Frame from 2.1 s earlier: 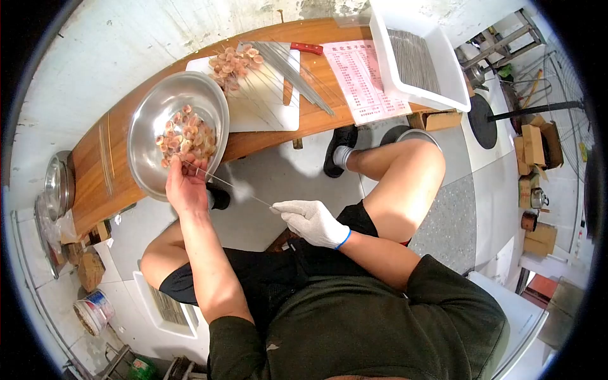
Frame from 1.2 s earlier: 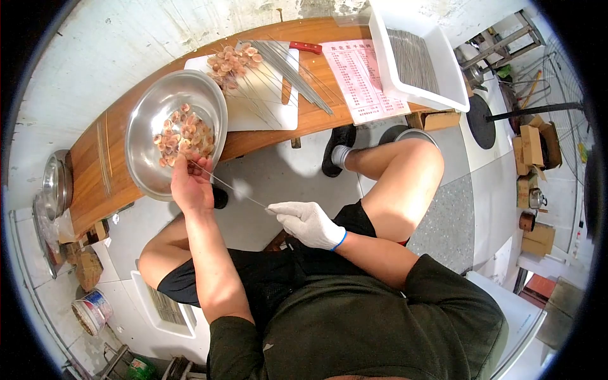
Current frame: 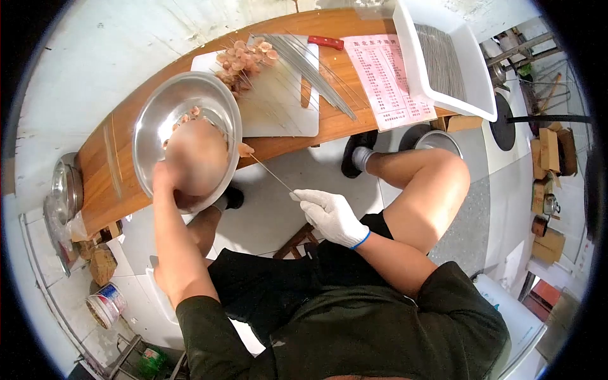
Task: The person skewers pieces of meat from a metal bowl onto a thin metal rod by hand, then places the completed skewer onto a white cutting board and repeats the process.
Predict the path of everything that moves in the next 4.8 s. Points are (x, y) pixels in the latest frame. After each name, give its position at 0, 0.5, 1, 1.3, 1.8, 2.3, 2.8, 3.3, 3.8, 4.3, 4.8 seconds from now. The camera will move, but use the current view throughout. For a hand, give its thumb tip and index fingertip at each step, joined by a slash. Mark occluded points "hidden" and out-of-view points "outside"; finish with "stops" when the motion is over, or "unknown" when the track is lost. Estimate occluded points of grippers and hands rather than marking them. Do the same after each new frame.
thin metal skewer: (259, 162) (256, 167) (242, 195) (240, 201) stops
raw meat slice: (245, 150) (241, 156) (226, 186) (225, 194) (226, 193) (227, 193) (225, 198) stops
raw meat slice: hidden (180, 159) (172, 164) (176, 166) (179, 169) (182, 171) (182, 171) (175, 173) stops
left hand: (179, 164)/(173, 168) (181, 157)/(180, 158) (164, 171)/(173, 159) (168, 174)/(174, 160) (175, 171)/(172, 158) (178, 172)/(176, 164) (177, 176)/(176, 163) (167, 180)/(171, 168) stops
right hand: (304, 205)/(295, 197) (304, 211)/(294, 203) (300, 228)/(290, 218) (301, 233)/(291, 222) stops

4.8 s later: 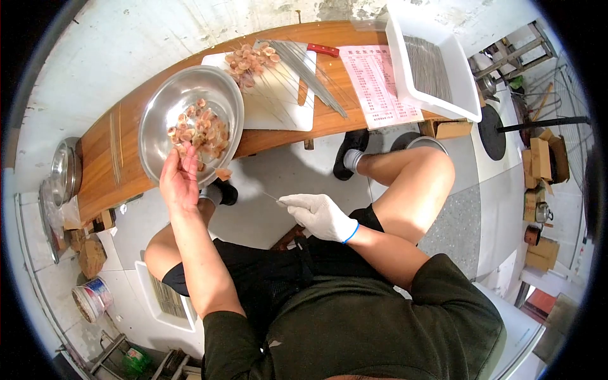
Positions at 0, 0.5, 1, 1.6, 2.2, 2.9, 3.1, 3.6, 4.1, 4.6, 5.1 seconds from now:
thin metal skewer: (236, 180) (235, 180) (236, 180) (236, 181) (239, 182) (240, 176) (241, 175) (246, 169) (242, 175) (243, 173) (255, 156)
raw meat slice: (223, 174) (223, 175) (224, 175) (223, 176) (222, 173) (223, 165) (223, 162) (235, 159) (230, 168) (233, 168) (245, 148)
raw meat slice: (181, 149) (180, 150) (184, 150) (185, 151) (190, 150) (208, 150) (214, 150) (226, 153) (208, 153) (217, 155) (233, 139)
left hand: (172, 152)/(178, 146) (170, 153)/(177, 147) (176, 151)/(181, 148) (179, 154)/(185, 149) (184, 151)/(191, 147) (197, 152)/(207, 148) (202, 152)/(212, 148) (226, 153)/(230, 148) (199, 152)/(210, 146) (207, 154)/(218, 149) (209, 147)/(223, 142)
right hand: (293, 210)/(284, 203) (292, 211)/(284, 204) (293, 212)/(284, 203) (293, 213)/(283, 204) (291, 213)/(281, 203) (289, 209)/(280, 202) (288, 208)/(279, 200) (287, 204)/(278, 197) (289, 206)/(278, 199) (289, 205)/(280, 198) (296, 194)/(285, 189)

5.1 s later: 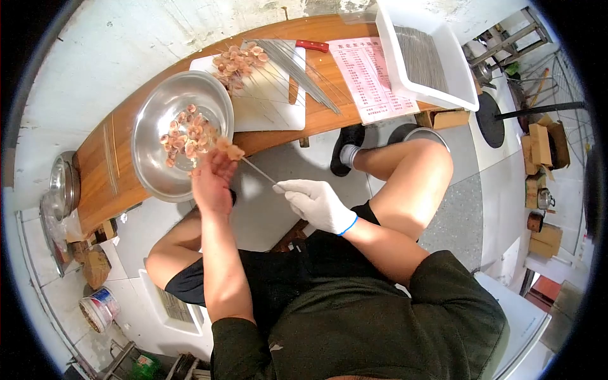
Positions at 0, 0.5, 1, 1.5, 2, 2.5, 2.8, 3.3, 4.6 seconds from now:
thin metal skewer: (246, 161) (249, 147) (247, 152) (251, 144) (253, 143) (249, 145) (249, 146) (248, 152) (228, 182)
raw meat slice: (236, 153) (243, 142) (238, 145) (244, 137) (245, 136) (242, 138) (241, 139) (238, 145) (226, 180)
raw meat slice: (223, 144) (233, 132) (228, 136) (234, 128) (235, 125) (232, 128) (231, 129) (228, 134) (213, 173)
raw meat slice: hidden hidden hidden hidden hidden hidden hidden (204, 150) (172, 152)
left hand: (200, 154)/(214, 148) (182, 155)/(181, 156) (189, 153)/(181, 152) (195, 132)/(191, 127) (207, 134)/(205, 127) (199, 151)/(195, 150) (201, 155)/(197, 159) (211, 155)/(205, 151) (165, 158)/(173, 147)
right hand: (290, 197)/(279, 192) (293, 186)/(282, 182) (290, 186)/(279, 183) (292, 180)/(281, 178) (294, 180)/(283, 176) (292, 181)/(281, 177) (290, 183)/(281, 179) (291, 187)/(281, 183) (286, 209)/(279, 201)

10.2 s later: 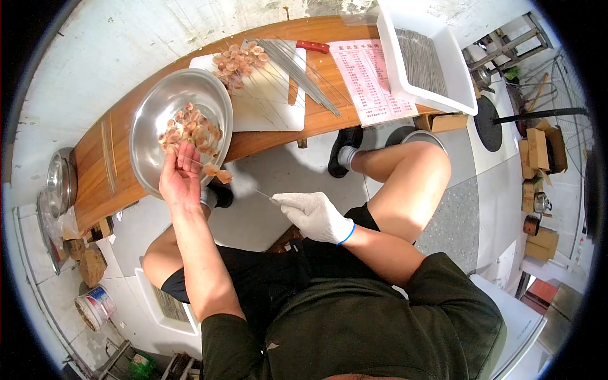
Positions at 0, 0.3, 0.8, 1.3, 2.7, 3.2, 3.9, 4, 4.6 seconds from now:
thin metal skewer: (229, 180) (229, 179) (228, 181) (227, 182) (235, 171) (235, 167) (236, 172) stops
raw meat slice: (224, 177) (223, 176) (222, 178) (222, 179) (224, 165) (227, 162) (228, 167) (227, 168) (233, 172)
raw meat slice: (211, 170) (210, 170) (209, 171) (209, 172) (212, 157) (215, 154) (218, 158) (215, 159) (219, 165)
raw meat slice: (172, 149) (174, 152) (173, 151) (177, 153) (199, 148) (204, 147) (202, 148) (202, 149) (206, 155)
left hand: (167, 152)/(177, 146) (169, 155)/(180, 146) (163, 155)/(173, 146) (169, 153)/(177, 148) (192, 150)/(202, 143) (218, 157)/(224, 149) (205, 155)/(215, 150) (199, 154)/(209, 149) (198, 151)/(208, 149)

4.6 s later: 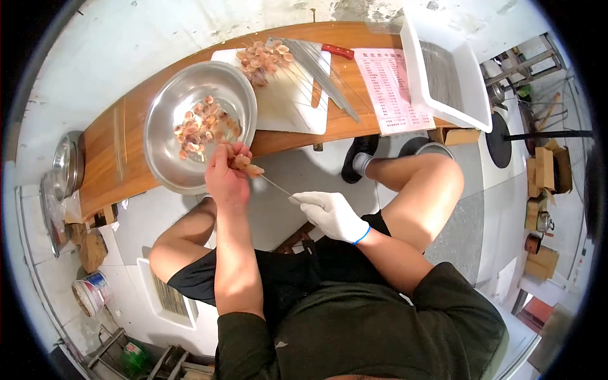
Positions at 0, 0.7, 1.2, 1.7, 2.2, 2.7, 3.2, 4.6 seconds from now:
thin metal skewer: (259, 175) (271, 155) (279, 146) (274, 148) (271, 147) (266, 151) (256, 177) (253, 185)
raw meat slice: (255, 171) (266, 150) (274, 140) (270, 143) (267, 143) (261, 148) (249, 174) (251, 184)
raw meat slice: (241, 162) (255, 138) (263, 129) (259, 131) (257, 132) (250, 137) (235, 165) (237, 176)
raw meat slice: (228, 151) (243, 129) (252, 118) (248, 122) (246, 123) (239, 128) (224, 158) (223, 169)
raw meat slice: hidden hidden hidden hidden (196, 128) (195, 122) (192, 141) (183, 140)
left hand: (220, 146)/(230, 145) (202, 139)/(215, 134) (209, 155)/(200, 157) (191, 137)/(192, 123) (201, 132)/(198, 128) (193, 124)/(198, 121) (186, 144)/(193, 129) (175, 148)/(186, 138)
right hand: (305, 207)/(296, 201) (312, 197)/(302, 189) (316, 185)/(305, 179) (313, 186)/(302, 181) (309, 183)/(300, 179) (307, 187)/(299, 180) (307, 209)/(298, 198) (310, 216)/(301, 204)

